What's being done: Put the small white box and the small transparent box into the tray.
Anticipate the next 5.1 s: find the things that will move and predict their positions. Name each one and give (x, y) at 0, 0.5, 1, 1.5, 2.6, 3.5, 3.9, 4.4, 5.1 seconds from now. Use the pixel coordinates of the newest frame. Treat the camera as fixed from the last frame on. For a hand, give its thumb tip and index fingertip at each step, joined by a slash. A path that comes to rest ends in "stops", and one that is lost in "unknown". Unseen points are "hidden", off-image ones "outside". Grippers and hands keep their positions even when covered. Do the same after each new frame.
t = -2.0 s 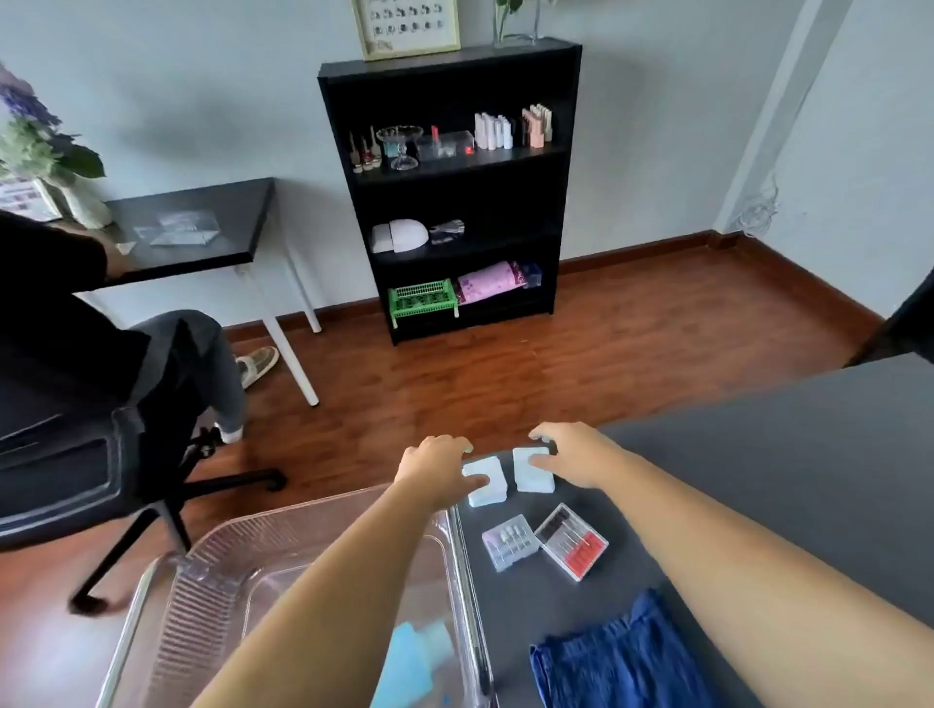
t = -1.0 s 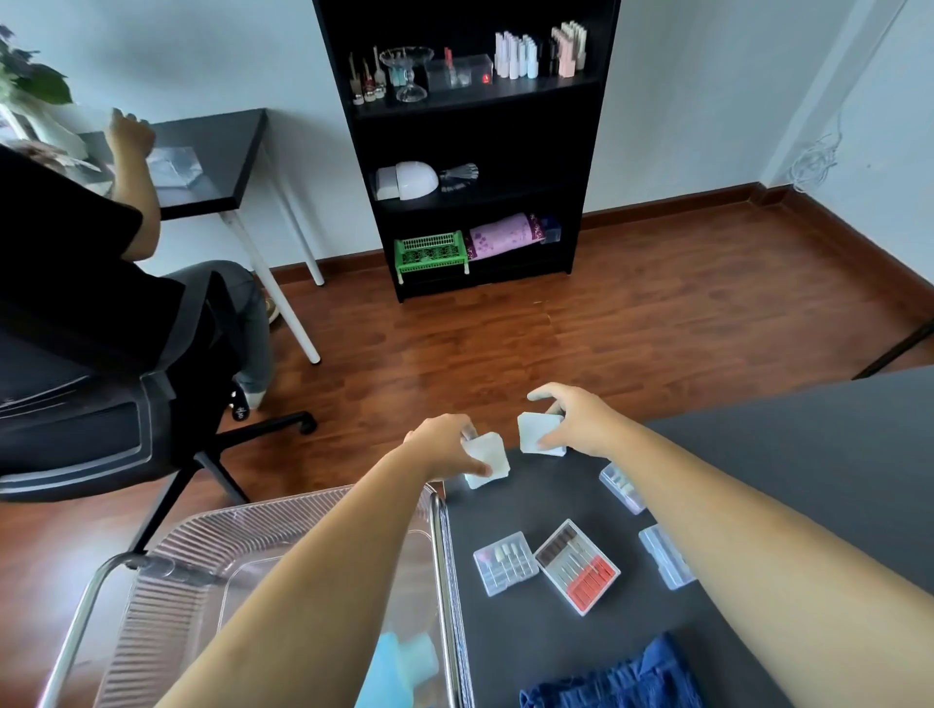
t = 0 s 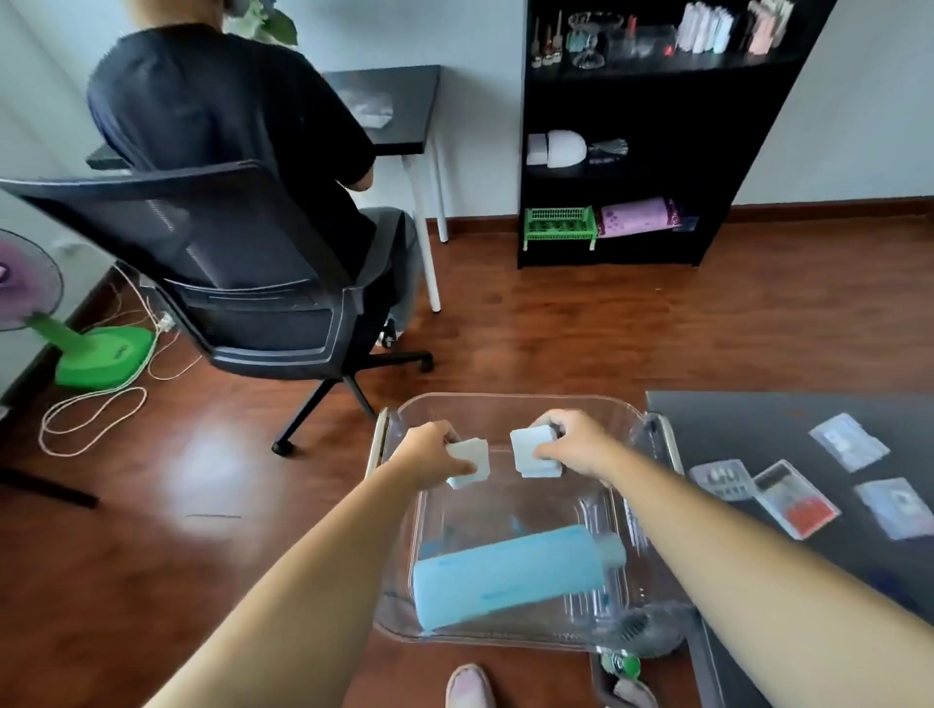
small white box: (468, 461) (472, 465) (463, 458) (464, 458) (445, 454) stops
small white box: (536, 451) (510, 465) (502, 460) (502, 460) (471, 453) (481, 455) stops
small transparent box: (722, 480) (722, 480) (722, 480) (722, 480) (722, 480) (722, 480) (732, 481) (732, 424) (496, 430)
clear box with red insert: (794, 499) (794, 499) (794, 499) (794, 499) (794, 499) (794, 499) (788, 496) (795, 440) (560, 437)
left hand: (474, 467)/(456, 450) (468, 466)/(459, 453) (460, 460)/(448, 434) (459, 474)/(462, 451) (434, 472)/(445, 444) (701, 434)/(707, 398) (733, 507)/(712, 455) (720, 440)/(709, 419) (491, 442)/(485, 414)
right hand: (540, 456)/(530, 438) (512, 469)/(506, 453) (505, 459)/(506, 439) (512, 484)/(502, 461) (490, 472)/(481, 453) (782, 438)/(791, 416) (781, 518)/(805, 483) (800, 467)/(819, 435) (562, 465)/(563, 418)

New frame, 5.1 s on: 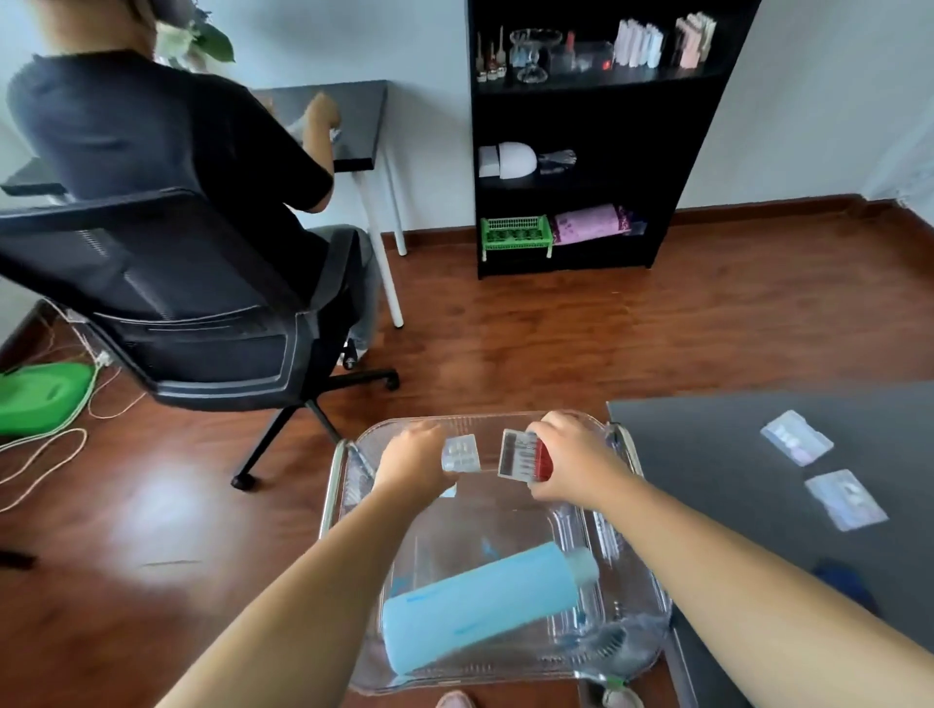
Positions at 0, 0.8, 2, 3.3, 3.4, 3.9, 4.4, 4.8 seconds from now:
small transparent box: (460, 454) (483, 482) (474, 476) (474, 476) (474, 476) (474, 476) (474, 476) hidden
clear box with red insert: (524, 455) (515, 483) stops
small clear plastic case: (797, 436) (797, 436) (797, 436) (791, 443) (787, 443) (665, 384) (480, 446) (478, 471)
small clear plastic case: (845, 499) (845, 499) (845, 499) (837, 496) (842, 496) (746, 425) (546, 450) (515, 475)
left hand: (455, 467)/(447, 438) (483, 496)/(474, 464) (454, 467)/(450, 438) (796, 450)/(809, 414) (790, 450)/(799, 421) (667, 399)/(673, 365) (484, 460)/(478, 420) (477, 482)/(474, 449)
right hand: (527, 484)/(526, 436) (526, 497)/(516, 462) (523, 466)/(515, 432) (828, 507)/(856, 498) (843, 506)/(862, 501) (734, 441)/(773, 433) (545, 464)/(552, 440) (524, 484)/(522, 461)

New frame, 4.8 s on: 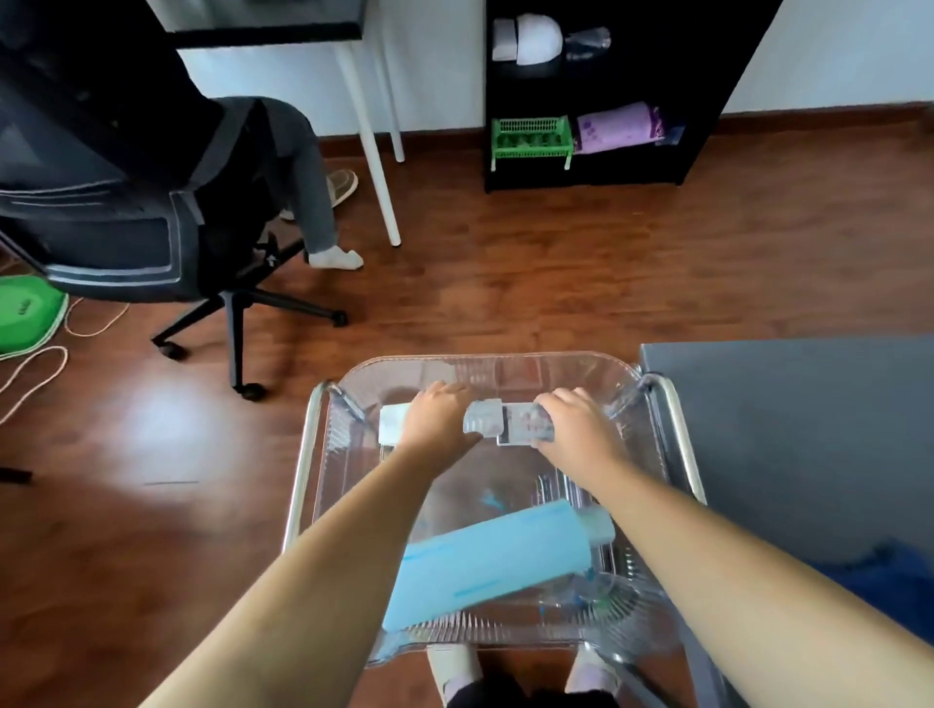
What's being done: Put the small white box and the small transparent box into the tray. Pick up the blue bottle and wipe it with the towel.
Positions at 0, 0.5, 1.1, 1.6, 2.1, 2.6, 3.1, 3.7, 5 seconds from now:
light blue bottle: (492, 562) (492, 562) (492, 562) (492, 562) (492, 562) (503, 552) (503, 547) (478, 526) (523, 553)
left hand: (482, 430)/(479, 392) (476, 425)/(467, 390) (479, 427)/(469, 391) (462, 436)/(457, 394) (471, 494)/(466, 441) (497, 589)/(492, 505) (499, 587)/(495, 504) (508, 547)/(454, 447) (676, 581)/(641, 425)
right hand: (535, 434)/(535, 408) (522, 429)/(523, 393) (524, 430)/(526, 397) (533, 425)/(535, 390) (550, 479)/(545, 433) (588, 560)/(570, 502) (601, 524)/(582, 522) (507, 511)/(486, 453) (700, 542)/(679, 435)

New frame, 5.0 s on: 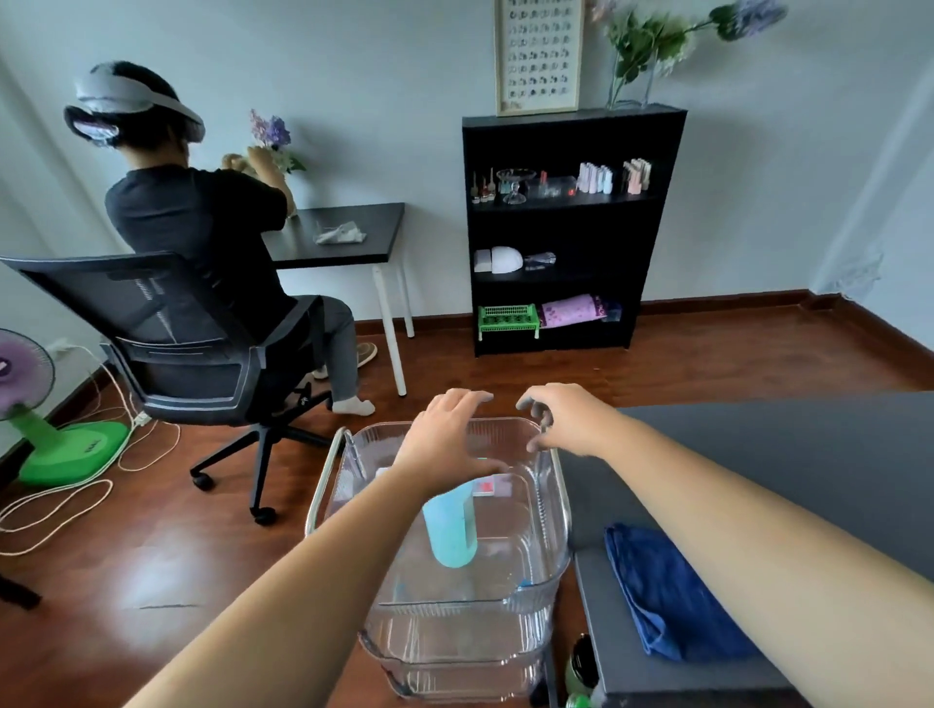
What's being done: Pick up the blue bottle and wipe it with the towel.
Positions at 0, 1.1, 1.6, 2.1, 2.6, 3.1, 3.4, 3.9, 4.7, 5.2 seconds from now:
light blue bottle: (451, 518) (451, 518) (451, 518) (451, 518) (445, 499) (443, 495) (438, 492) stops
dark blue towel: (674, 596) (700, 596) (623, 467) (504, 505) (478, 487) (465, 493) (454, 482) (452, 487) stops
left hand: (511, 463)/(491, 393) (641, 552)/(632, 534) (566, 460)/(573, 457) (448, 533)/(442, 529) (450, 456)/(445, 430) (452, 463)/(444, 433) (442, 458)/(444, 426) stops
right hand: (525, 450)/(516, 405) (709, 589)/(688, 527) (627, 447)/(625, 440) (510, 469)/(504, 446) (476, 453)/(474, 441) (463, 463)/(460, 447) (471, 475)/(461, 455) (457, 473)/(453, 442) (459, 470)/(457, 435) (462, 469)/(441, 439)

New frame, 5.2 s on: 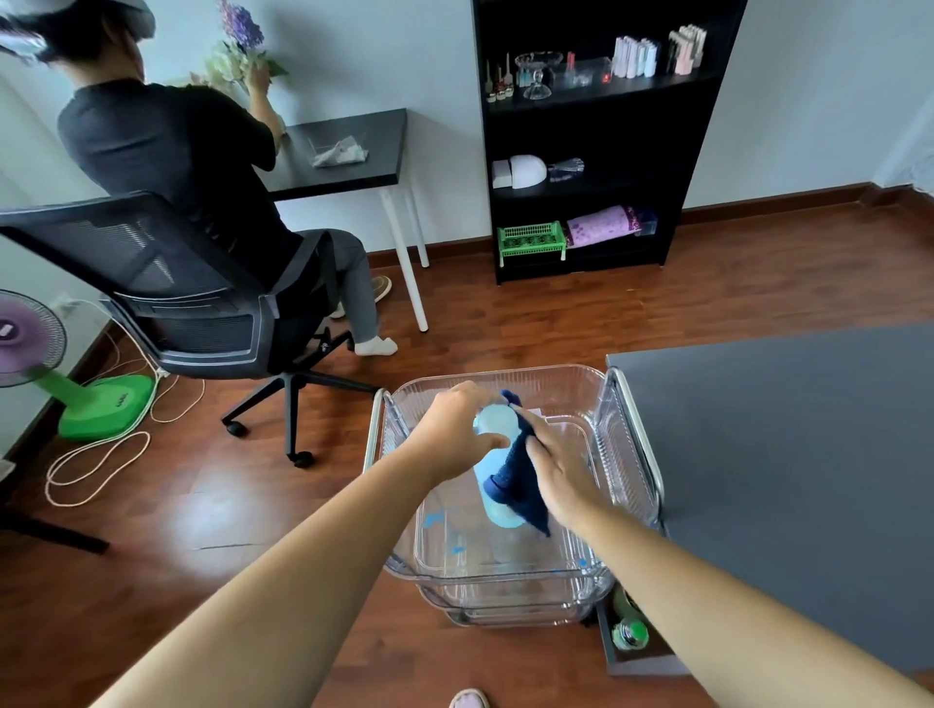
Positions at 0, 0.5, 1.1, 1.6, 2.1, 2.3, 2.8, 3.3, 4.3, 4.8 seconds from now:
light blue bottle: (498, 464) (497, 455) (500, 452) (496, 430) (493, 462) (496, 458) (496, 462) (498, 465) (507, 466) (506, 461)
dark blue towel: (520, 470) (512, 480) (516, 480) (511, 472) (524, 475) (528, 482) (526, 479) (532, 475) (547, 490) (551, 477)
left hand: (508, 433)/(504, 395) (514, 430)/(482, 406) (511, 435)/(502, 395) (513, 428)/(487, 388) (500, 441)/(502, 398) (507, 442)/(499, 398) (506, 443)/(500, 398) (517, 433)/(479, 419) (526, 442)/(515, 402) (523, 430)/(493, 398)
right hand: (528, 438)/(502, 405) (521, 455)/(532, 414) (526, 450)/(514, 414) (528, 443)/(523, 428) (516, 437)/(499, 402) (526, 447)/(520, 411) (527, 442)/(514, 412) (530, 437)/(513, 412) (531, 419)/(507, 397) (556, 421)/(542, 395)

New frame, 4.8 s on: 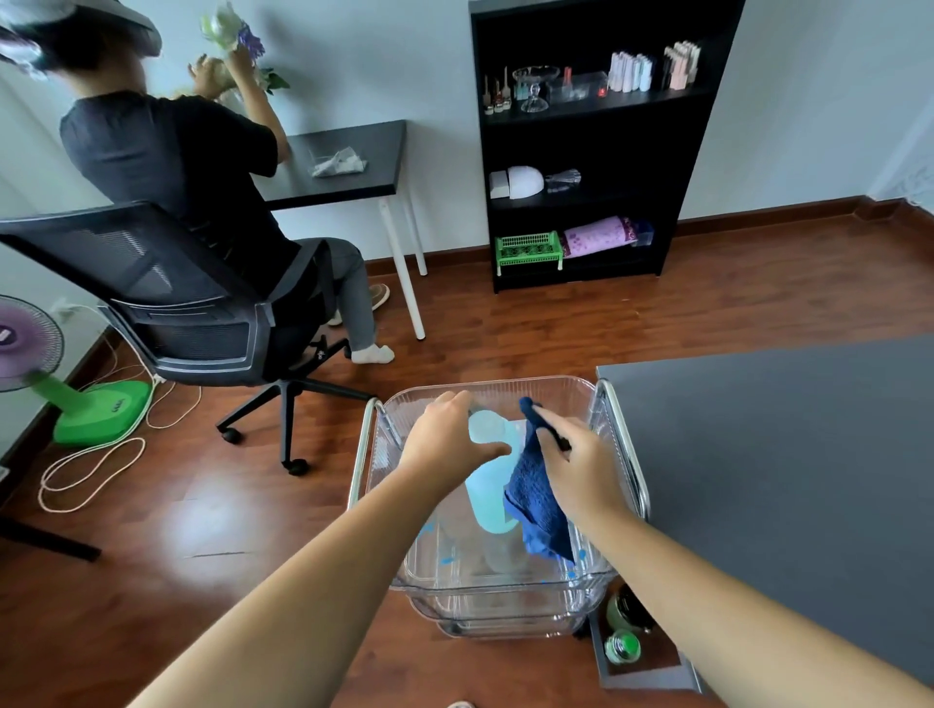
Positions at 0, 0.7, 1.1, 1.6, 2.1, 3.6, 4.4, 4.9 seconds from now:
light blue bottle: (492, 473) (485, 481) (483, 484) (486, 483) (479, 478) (484, 479) (476, 482) (472, 483)
dark blue towel: (537, 489) (515, 490) (514, 496) (521, 502) (498, 512) (521, 491) (500, 486) (500, 492)
left hand: (510, 442)/(481, 409) (488, 464)/(499, 419) (497, 469)/(485, 425) (504, 469)/(492, 424) (497, 462)/(468, 430) (491, 460)/(474, 417) (498, 458)/(465, 429) (484, 461)/(476, 427)
right hand: (543, 433)/(530, 407) (511, 465)/(499, 422) (516, 452)/(490, 424) (542, 456)/(527, 433) (509, 468)/(502, 437) (499, 435)/(474, 416) (507, 468)/(491, 444) (496, 458)/(479, 423)

